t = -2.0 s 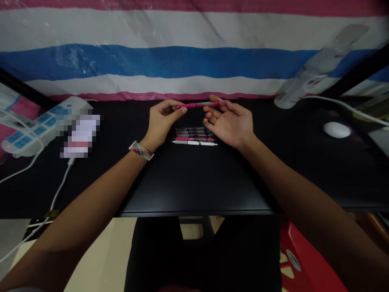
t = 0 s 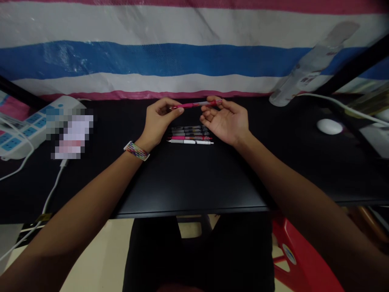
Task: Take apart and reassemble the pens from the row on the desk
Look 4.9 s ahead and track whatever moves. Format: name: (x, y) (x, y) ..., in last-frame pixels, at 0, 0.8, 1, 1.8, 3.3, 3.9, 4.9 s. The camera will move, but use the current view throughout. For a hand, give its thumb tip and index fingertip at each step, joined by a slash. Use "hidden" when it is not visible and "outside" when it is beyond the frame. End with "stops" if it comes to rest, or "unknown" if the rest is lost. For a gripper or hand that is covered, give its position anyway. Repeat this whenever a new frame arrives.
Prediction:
pink pen: (196, 105) (199, 102) (194, 107) (192, 124) stops
white pen: (191, 142) (191, 142) (191, 142) (191, 142) (191, 142) (191, 142) (190, 133)
left hand: (186, 108)/(180, 108) (185, 107)/(179, 109) (183, 109)/(178, 108) (179, 125)/(181, 125) (180, 106)/(183, 114) (178, 107)/(181, 115) (180, 97)/(181, 113)
right hand: (219, 94)/(213, 98) (226, 83)/(207, 95) (210, 97)/(212, 102) (201, 122)/(199, 125) (202, 116)/(196, 115) (199, 119)/(194, 121) (189, 137)/(188, 137)

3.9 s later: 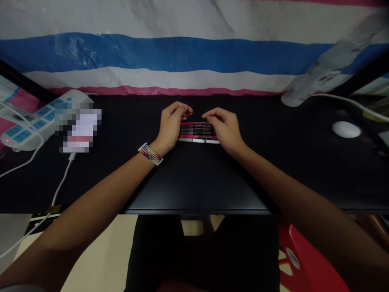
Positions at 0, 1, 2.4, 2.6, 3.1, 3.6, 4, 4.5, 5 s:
white pen: (198, 140) (198, 131) (197, 105) (199, 106) (199, 108) (202, 105) (205, 104) (211, 103) (213, 103)
left hand: (187, 104)/(189, 112) (189, 93)/(190, 110) (190, 98)/(183, 105) (186, 95)/(181, 108) (191, 106)/(184, 101) (186, 95)/(180, 109) (181, 101)/(180, 99) (178, 98)/(177, 102) (177, 96)/(175, 104)
right hand: (208, 117)/(202, 119) (197, 135)/(196, 136) (213, 108)/(214, 102) (213, 106)/(215, 102) (215, 106)/(218, 103) (216, 107)/(221, 101) (220, 104)/(226, 100) (227, 102)/(229, 100) (229, 102)/(232, 99)

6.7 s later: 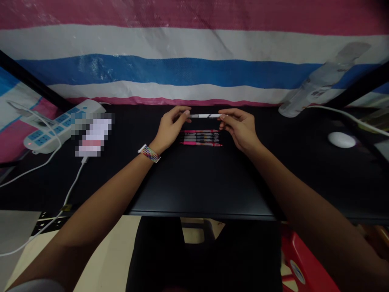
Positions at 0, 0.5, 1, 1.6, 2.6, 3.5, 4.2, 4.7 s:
white pen: (204, 116) (206, 116) (207, 112) (210, 110) (207, 112) (207, 112) (208, 111) (202, 124)
left hand: (191, 112)/(192, 112) (193, 116)/(192, 116) (194, 112)/(192, 112) (195, 115)/(192, 111) (194, 116)/(190, 112) (192, 117)/(190, 112) (192, 116)/(189, 112) (191, 123)/(192, 123)
right hand: (217, 116)/(219, 113) (219, 115)/(221, 110) (229, 106)/(224, 105) (234, 104)/(225, 102) (228, 107)/(225, 104) (228, 106)/(224, 103) (230, 101)/(220, 108) (216, 126)/(209, 123)

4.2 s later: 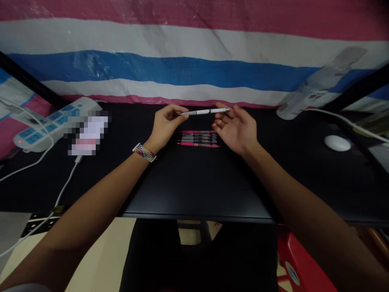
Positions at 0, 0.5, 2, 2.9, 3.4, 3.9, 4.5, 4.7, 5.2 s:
white pen: (205, 111) (199, 124) (202, 130) stops
pink pen: (198, 144) (198, 144) (198, 144) (198, 144) (196, 151) (202, 129) (205, 125) (207, 122) (205, 120)
left hand: (190, 116)/(186, 112) (188, 123)/(190, 123) (190, 115)/(194, 122) (188, 115)/(191, 123) (188, 114)/(189, 122) (202, 128)/(201, 129) (195, 114)/(193, 121) (200, 122)/(194, 119) (196, 119)/(191, 114)
right hand: (228, 101)/(218, 108) (214, 126)/(206, 124) (212, 125)/(204, 121) (200, 139)/(199, 145) (198, 152)/(199, 153) (206, 131)/(205, 130) (211, 126)/(212, 123) (215, 126)/(216, 121) (220, 123)/(220, 117)

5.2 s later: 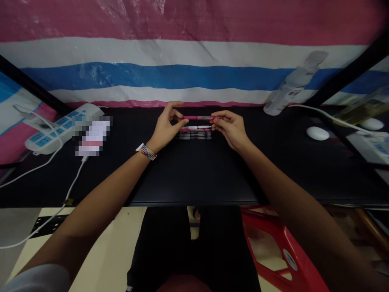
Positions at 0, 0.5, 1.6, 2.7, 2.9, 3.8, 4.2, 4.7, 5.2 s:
left hand: (190, 118)/(186, 114) (189, 119)/(184, 120) (180, 116)/(180, 113) (190, 121)/(185, 116) (189, 115)/(187, 110) (188, 114)/(186, 107) (193, 119)/(185, 102) (191, 115)/(191, 114) (190, 116)/(191, 112)
right hand: (212, 120)/(212, 116) (210, 120)/(210, 116) (219, 117)/(218, 112) (211, 115)/(211, 114) (210, 115)/(209, 114) (208, 117)/(208, 114) (208, 116)/(208, 114) (210, 116)/(209, 114) (220, 103)/(208, 107)

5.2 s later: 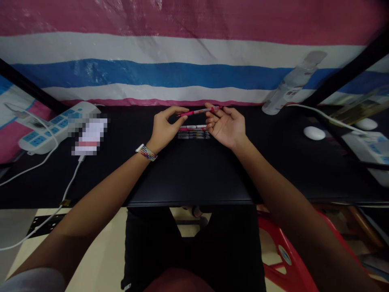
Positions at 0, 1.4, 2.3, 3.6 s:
right hand: (218, 101)/(207, 106) (219, 104)/(213, 104) stops

